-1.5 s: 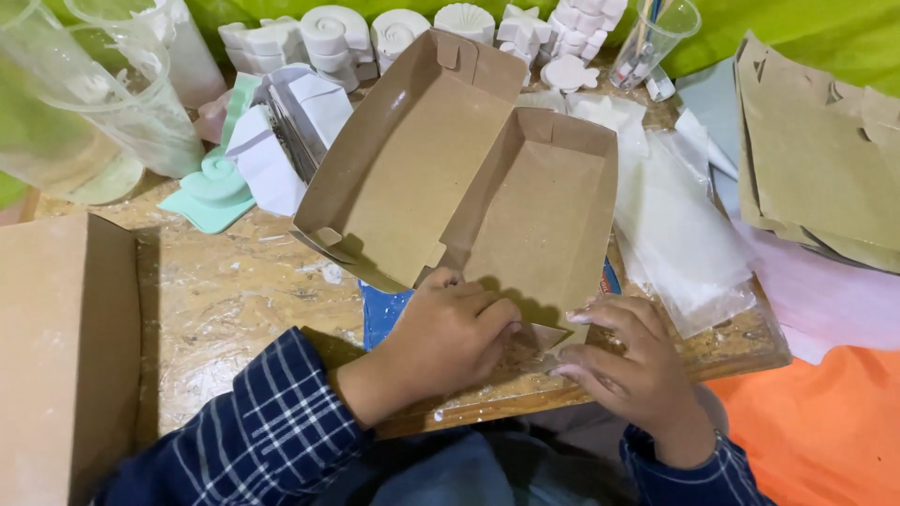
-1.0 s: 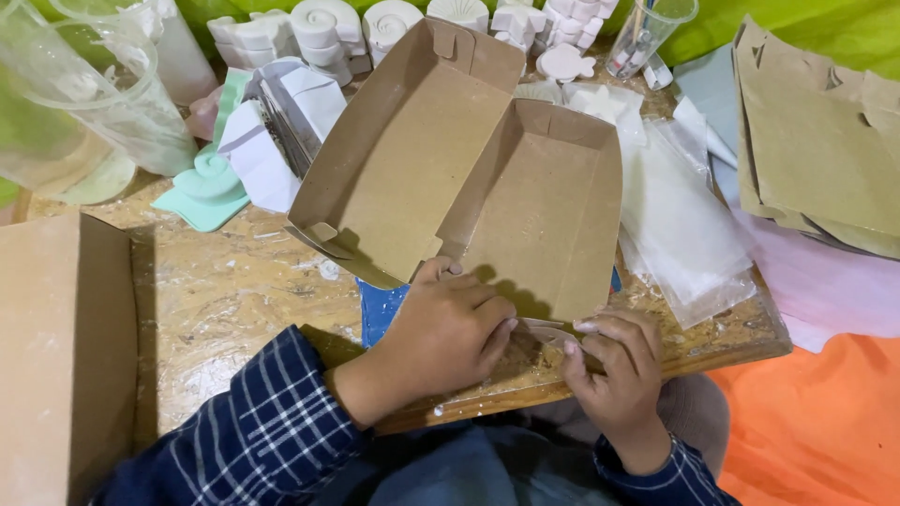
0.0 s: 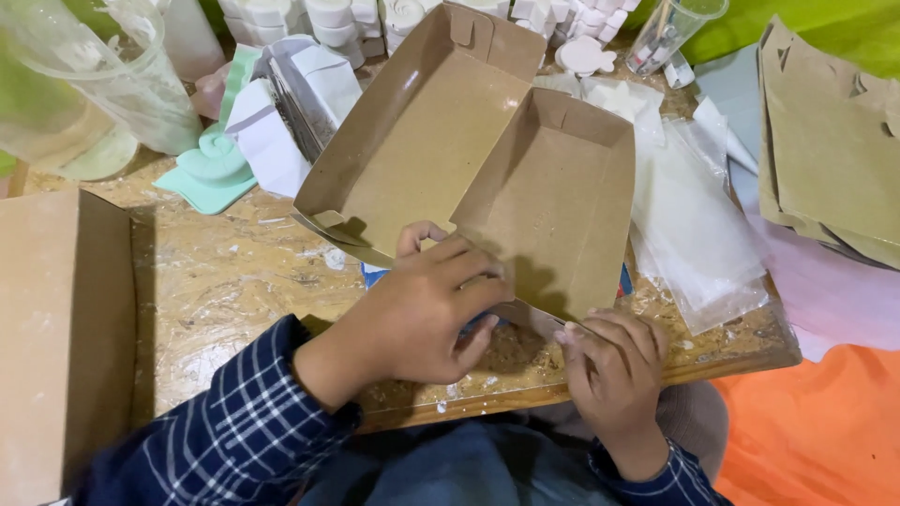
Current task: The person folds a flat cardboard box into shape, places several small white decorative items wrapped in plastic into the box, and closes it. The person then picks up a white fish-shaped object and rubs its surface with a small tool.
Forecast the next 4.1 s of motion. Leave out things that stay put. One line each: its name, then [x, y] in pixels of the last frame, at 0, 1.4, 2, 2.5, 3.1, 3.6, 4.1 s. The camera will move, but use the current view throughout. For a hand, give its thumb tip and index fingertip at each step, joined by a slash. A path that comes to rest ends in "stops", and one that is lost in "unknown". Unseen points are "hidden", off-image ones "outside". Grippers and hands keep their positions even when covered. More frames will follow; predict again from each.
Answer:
brown cardboard clamshell box: [489, 169] [502, 183] [509, 187] [515, 181] [550, 183] [527, 194] [411, 81]
left hand: [492, 320]/[506, 302] [501, 295]/[494, 321] [521, 328]/[527, 300] [527, 339]/[509, 350] [440, 236]/[459, 232] [420, 188]/[409, 173] [266, 124]/[295, 116]
right hand: [572, 328]/[567, 336] [576, 326]/[546, 322] [565, 320]/[550, 311] [572, 338]/[557, 330] [672, 185]/[679, 190] [641, 198]/[641, 214] [642, 78]/[642, 57]

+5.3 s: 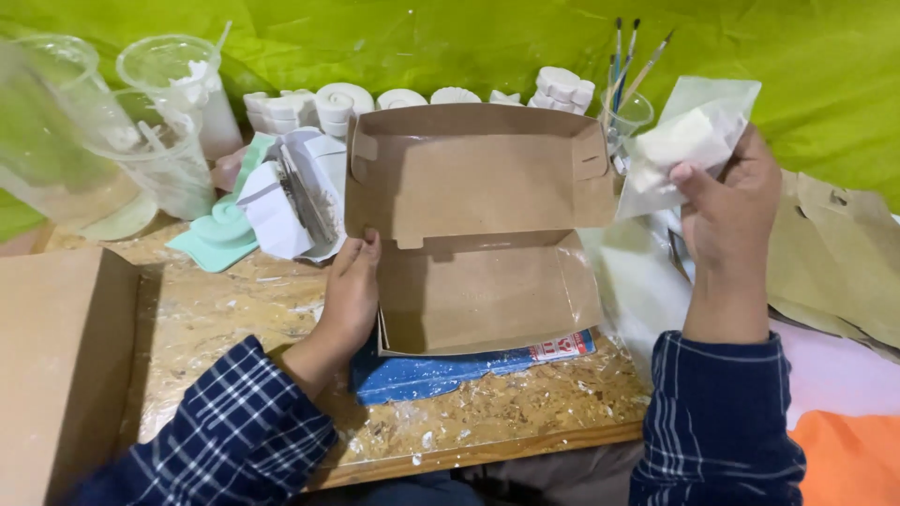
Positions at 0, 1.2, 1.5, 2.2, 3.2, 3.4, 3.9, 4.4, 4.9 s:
brown cardboard clamshell box: [478, 236] [433, 201] [404, 199] [417, 218] [463, 245] [456, 242] [464, 241] [457, 245] [466, 301]
white star in plastic bag: [682, 146] [421, 255] stops
white scallop shell in plastic bag: hidden hidden hidden hidden [631, 92] [516, 237] [486, 293] stops
left hand: [372, 236]/[370, 267] [315, 211]/[322, 246] [287, 203]/[297, 231] [289, 216]/[298, 237] [355, 235]/[343, 266] [365, 238]/[360, 260] [365, 245]/[355, 207] [310, 229]/[305, 140] [389, 326]/[417, 273]
right hand: [656, 164]/[688, 128] [628, 116]/[633, 101] [514, 186]/[540, 160] [518, 184]/[524, 175] [630, 108]/[649, 80] [539, 238]/[532, 204] [495, 290]/[505, 265] [668, 124]/[673, 103] [493, 195]/[481, 171]

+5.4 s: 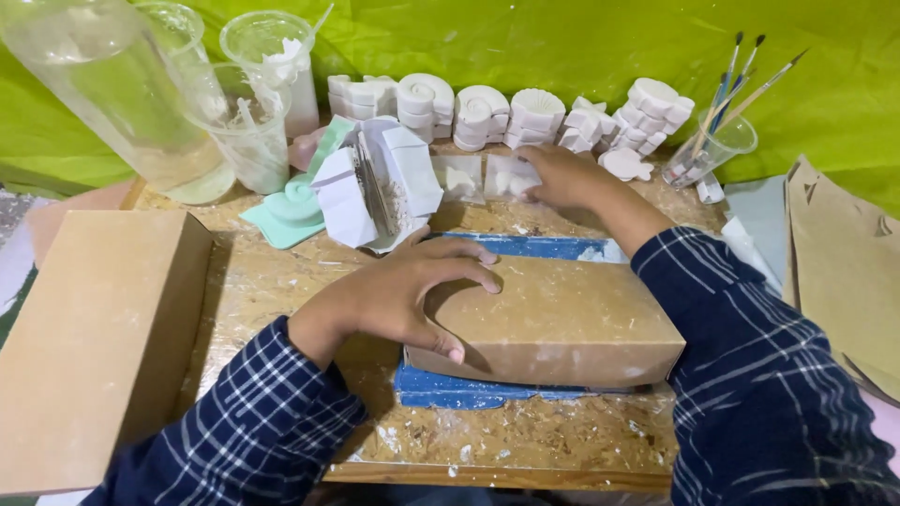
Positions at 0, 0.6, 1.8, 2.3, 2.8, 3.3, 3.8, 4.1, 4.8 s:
brown cardboard clamshell box: [541, 316] [547, 313] [549, 256] [552, 298] [535, 307] [533, 311] [548, 308] [553, 254] [530, 254]
white seahorse figure in plastic bag: [512, 180] [593, 127] [460, 337] [471, 345] stops
white fish figure in plastic bag: [458, 179] [458, 179] [458, 179] [458, 179] [463, 183] [464, 189] [496, 150] [620, 333] [558, 337]
left hand: [462, 371]/[495, 291] [453, 340]/[494, 237] [451, 224]/[438, 168] [431, 321]/[464, 242] [413, 349]/[467, 269] [411, 355]/[466, 274] [432, 345]/[473, 258] [449, 242]/[428, 179] [414, 174]/[400, 185]
right hand: [524, 201]/[514, 161] [580, 155]/[584, 133] [479, 349]/[478, 319] [612, 238]/[594, 201] [456, 189]/[443, 159] [452, 215]/[459, 186] [507, 194]/[514, 159] [633, 369]/[615, 301] [578, 336]/[564, 302]

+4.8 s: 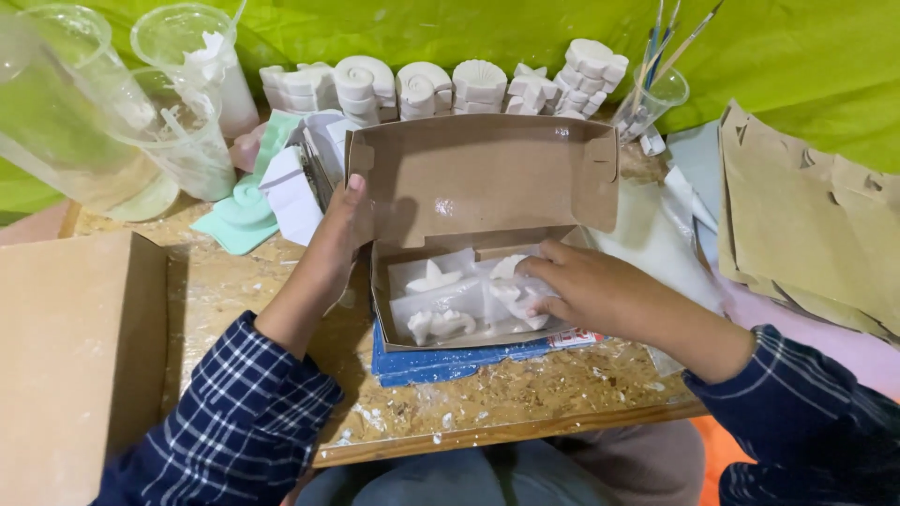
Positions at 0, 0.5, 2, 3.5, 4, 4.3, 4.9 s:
thin wooden stick: hidden [656, 64] [474, 267] stops
small paint tube with orange band: hidden hidden hidden hidden hidden [625, 105] [545, 238]
left hand: [357, 167]/[350, 176] [335, 174]/[338, 172] [347, 161]/[344, 175] [342, 173]/[348, 172] stops
right hand: [539, 298]/[524, 268] [657, 49]/[669, 36] [545, 255]/[540, 246] [631, 111]/[653, 95] [628, 109]/[638, 95] [627, 96]/[643, 89] [567, 233]/[559, 219]

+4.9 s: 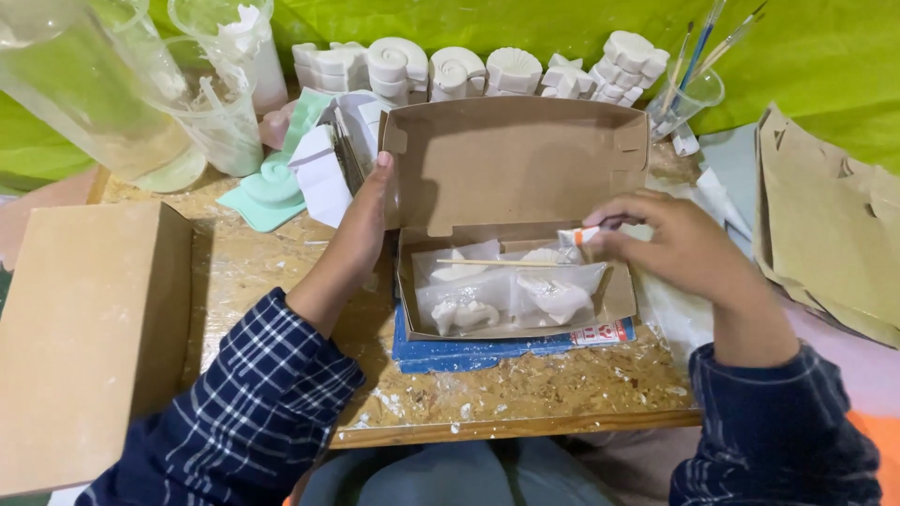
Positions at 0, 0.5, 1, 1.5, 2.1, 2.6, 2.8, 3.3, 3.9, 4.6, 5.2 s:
brown cardboard clamshell box: [513, 222] [516, 220] [521, 222] [533, 260] [522, 288] [516, 283] [515, 279] [518, 285] [131, 490] [0, 403] [30, 357]
small paint tube with orange band: [581, 236] [515, 254] [529, 252] hidden hidden hidden hidden hidden hidden hidden hidden
left hand: [382, 155]/[383, 157] [388, 152]/[384, 158] [422, 197]/[428, 153] [388, 308]/[419, 188] [416, 339]/[441, 297] [440, 336]/[427, 301] [459, 339]/[402, 280] [445, 356]/[400, 286] outside outside outside
right hand: [602, 232]/[593, 218] [532, 262]/[531, 251] [641, 187]/[654, 136] [623, 266]/[628, 207] [618, 354]/[621, 283] [621, 325]/[607, 300] [639, 296]/[632, 255] [625, 303]/[623, 264] [524, 367]/[498, 295] [503, 355]/[477, 327] [492, 362]/[469, 333]

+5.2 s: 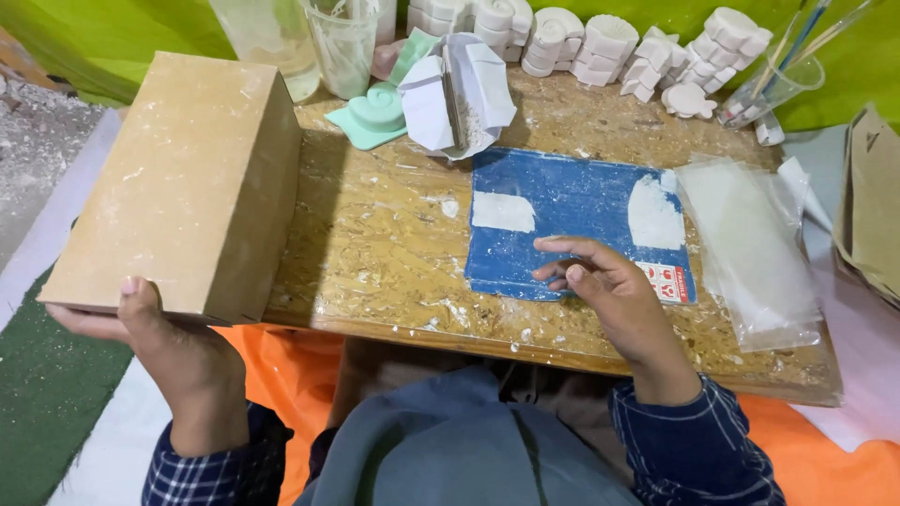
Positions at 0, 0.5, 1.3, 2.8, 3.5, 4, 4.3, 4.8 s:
brown cardboard clamshell box: [183, 190] [193, 169] stops
white plaster fish: outside outside outside [515, 46] [442, 131] [466, 131] [551, 135] [571, 134]
folded white paper tray with tools: [456, 96] [456, 96] [456, 96] [456, 96] [446, 90] [595, 146] [599, 199] [590, 216]
left hand: [125, 289]/[52, 305] [149, 254]/[69, 273] [544, 185]/[563, 168] [510, 121]/[490, 93] [436, 116]/[438, 110] [457, 114]/[467, 107] [562, 105]/[570, 124] [582, 139]/[589, 131]
right hand: [565, 267]/[542, 247] [565, 268]/[541, 249] [625, 173]/[614, 154] [506, 70]/[509, 40] [467, 85]/[488, 40] [655, 155]/[647, 116] [640, 199]/[624, 173] [606, 200]/[599, 188]

